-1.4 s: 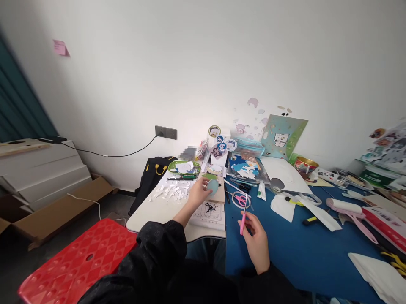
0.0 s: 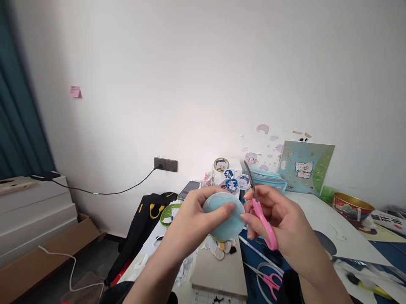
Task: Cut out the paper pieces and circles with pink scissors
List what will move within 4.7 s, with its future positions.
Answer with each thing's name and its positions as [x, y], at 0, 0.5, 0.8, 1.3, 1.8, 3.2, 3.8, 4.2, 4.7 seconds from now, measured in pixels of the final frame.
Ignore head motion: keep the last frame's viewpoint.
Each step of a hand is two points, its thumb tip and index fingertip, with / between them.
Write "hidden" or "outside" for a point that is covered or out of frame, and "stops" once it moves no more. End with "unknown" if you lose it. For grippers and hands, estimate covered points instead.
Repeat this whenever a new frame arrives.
pink-handled scissors: [258, 208] [258, 215] [258, 211] [255, 211] [257, 211] [256, 238] stops
light blue paper circle: [224, 215] [216, 211] [220, 215] [218, 216] [220, 215] [216, 222] [215, 225] stops
left hand: [238, 203]/[234, 208] [232, 192]/[223, 204] [237, 199]/[228, 209] [231, 199]/[227, 206] [229, 194]/[229, 204] [230, 200]/[228, 215] [230, 205]/[224, 219] [229, 206]/[224, 220] [229, 209]/[221, 222]
right hand: [239, 213]/[244, 202] [236, 234]/[242, 211] [234, 213]/[242, 204] [231, 218]/[240, 207] [236, 213]/[243, 205] [242, 252]/[249, 251] [244, 245]/[259, 254] [244, 244]/[263, 250] [244, 246]/[261, 252]

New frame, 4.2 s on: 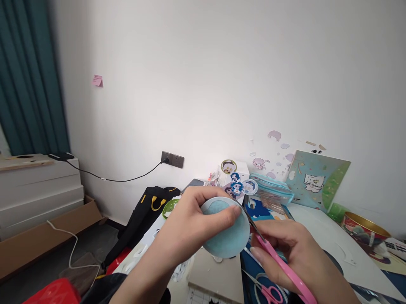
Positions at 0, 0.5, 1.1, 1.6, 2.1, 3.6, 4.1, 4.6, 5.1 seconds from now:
pink-handled scissors: [266, 245] [267, 245] [266, 244] [267, 248] [267, 248] [266, 246] [269, 245] [273, 223] [272, 225]
light blue paper circle: [225, 226] [226, 228] [226, 227] [227, 230] [227, 230] [228, 231] [227, 230] [237, 219] [233, 222]
left hand: [242, 207]/[234, 221] [242, 210]/[231, 222] [241, 208]/[232, 220] [243, 211]/[230, 224] [243, 212]/[231, 224] [244, 213]/[232, 224] [245, 215]/[234, 225] [245, 209]/[246, 219] [249, 207]/[239, 226]
right hand: [252, 249]/[273, 258] [251, 250]/[270, 260] [246, 260]/[269, 265] [254, 286]/[242, 240] [246, 267]/[250, 258] [249, 256]/[269, 263] [246, 253]/[263, 259] [245, 221]/[249, 220] [246, 225]/[250, 230]

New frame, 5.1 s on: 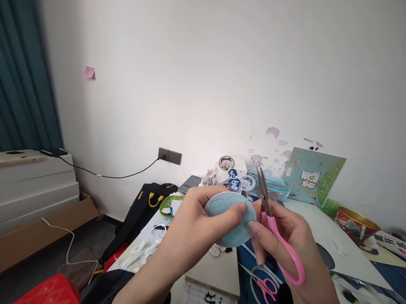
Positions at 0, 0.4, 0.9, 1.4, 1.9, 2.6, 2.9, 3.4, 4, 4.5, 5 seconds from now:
pink-handled scissors: [270, 222] [269, 232] [268, 243] [266, 242] [265, 241] [267, 243] [270, 234] [273, 221] [269, 242] [269, 245] [268, 246]
light blue paper circle: [231, 219] [229, 220] [225, 220] [226, 220] [227, 225] [227, 227] [227, 226] [232, 220] [229, 224] [229, 230] [228, 231]
left hand: [247, 204]/[237, 223] [248, 207]/[237, 222] [242, 202]/[234, 211] [242, 202]/[235, 210] [244, 204]/[239, 220] [244, 206]/[237, 222] [245, 207]/[238, 221] [245, 203]/[245, 213] [248, 205]/[237, 216] [247, 209]/[236, 222] [246, 211]/[235, 224]
right hand: [243, 222]/[247, 226] [240, 247]/[248, 237] [247, 258]/[241, 228] [245, 260]/[241, 233] [248, 254]/[251, 248] [249, 246]/[263, 258] [246, 243]/[254, 246] [242, 224]/[255, 226] [248, 264]/[252, 246] [251, 265]/[258, 256] [252, 263]/[260, 266]

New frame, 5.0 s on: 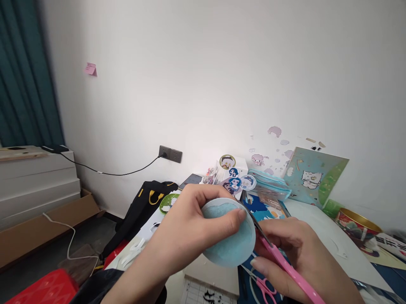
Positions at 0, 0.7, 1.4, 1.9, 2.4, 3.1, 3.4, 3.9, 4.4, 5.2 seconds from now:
pink-handled scissors: [270, 247] [273, 238] [272, 224] [272, 245] [270, 247] [270, 244] [270, 244] [271, 245] [272, 224] [271, 245]
light blue paper circle: [228, 231] [228, 230] [231, 220] [228, 223] [227, 225] [228, 224] [227, 224] [228, 225] [230, 218] [226, 222]
left hand: [247, 212]/[236, 225] [246, 211]/[234, 223] [248, 207]/[243, 219] [246, 205]/[244, 214] [247, 206]/[239, 219] [248, 205]/[242, 220] [246, 206]/[239, 219] [247, 208]/[240, 222] [248, 207]/[241, 218] [244, 203]/[238, 217]
right hand: [252, 265]/[261, 268] [247, 251]/[261, 252] [242, 230]/[256, 234] [253, 268]/[264, 257] [254, 264]/[272, 268] [254, 256]/[269, 264] [251, 252]/[257, 262] [250, 254]/[269, 272] [241, 227]/[255, 235] [254, 270]/[252, 230]

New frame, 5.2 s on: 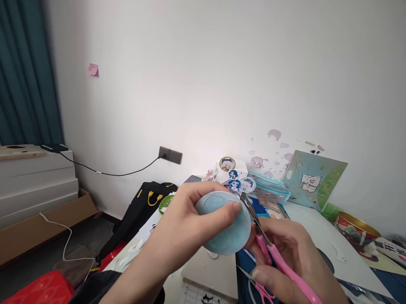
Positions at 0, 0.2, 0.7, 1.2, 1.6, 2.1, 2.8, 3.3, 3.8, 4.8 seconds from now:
pink-handled scissors: [269, 247] [269, 248] [268, 248] [267, 248] [269, 248] [273, 232] [265, 242] [266, 247] [266, 248] [268, 250]
left hand: [242, 204]/[236, 218] [244, 209]/[238, 221] [245, 216]/[237, 226] [246, 208]/[236, 226] [244, 211]/[236, 224] [244, 209]/[231, 225] [248, 212]/[236, 227] [245, 215]/[232, 228] stops
right hand: [251, 272]/[251, 232] [249, 271]/[247, 233] [253, 262]/[266, 265] [250, 252]/[262, 267] [249, 251]/[257, 268] [244, 244]/[246, 231] [245, 279]/[242, 232] [250, 284]/[251, 250] [248, 273]/[264, 264] [245, 272]/[245, 262]

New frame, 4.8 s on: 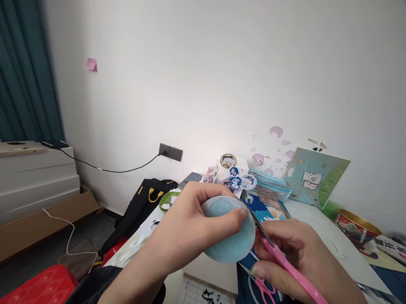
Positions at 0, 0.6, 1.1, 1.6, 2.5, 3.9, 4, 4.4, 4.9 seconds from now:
pink-handled scissors: [271, 248] [274, 248] [272, 245] [272, 243] [272, 247] [275, 227] [274, 227] [269, 235] [270, 245]
light blue paper circle: [228, 229] [229, 232] [229, 226] [229, 222] [230, 229] [234, 222] [234, 221] [230, 221] [228, 225]
left hand: [246, 212]/[235, 226] [248, 217]/[236, 228] [249, 212]/[237, 225] [251, 211]/[242, 217] [252, 211]/[239, 225] [256, 210]/[248, 217] [256, 212]/[247, 214] [253, 209]/[243, 217] [246, 215]/[234, 223]
right hand: [248, 270]/[248, 260] [251, 272]/[249, 259] [249, 262]/[253, 258] [251, 273]/[253, 247] [254, 264]/[264, 260] [242, 233]/[257, 237] [242, 234]/[259, 239] [248, 255]/[250, 228] [253, 269]/[273, 263]

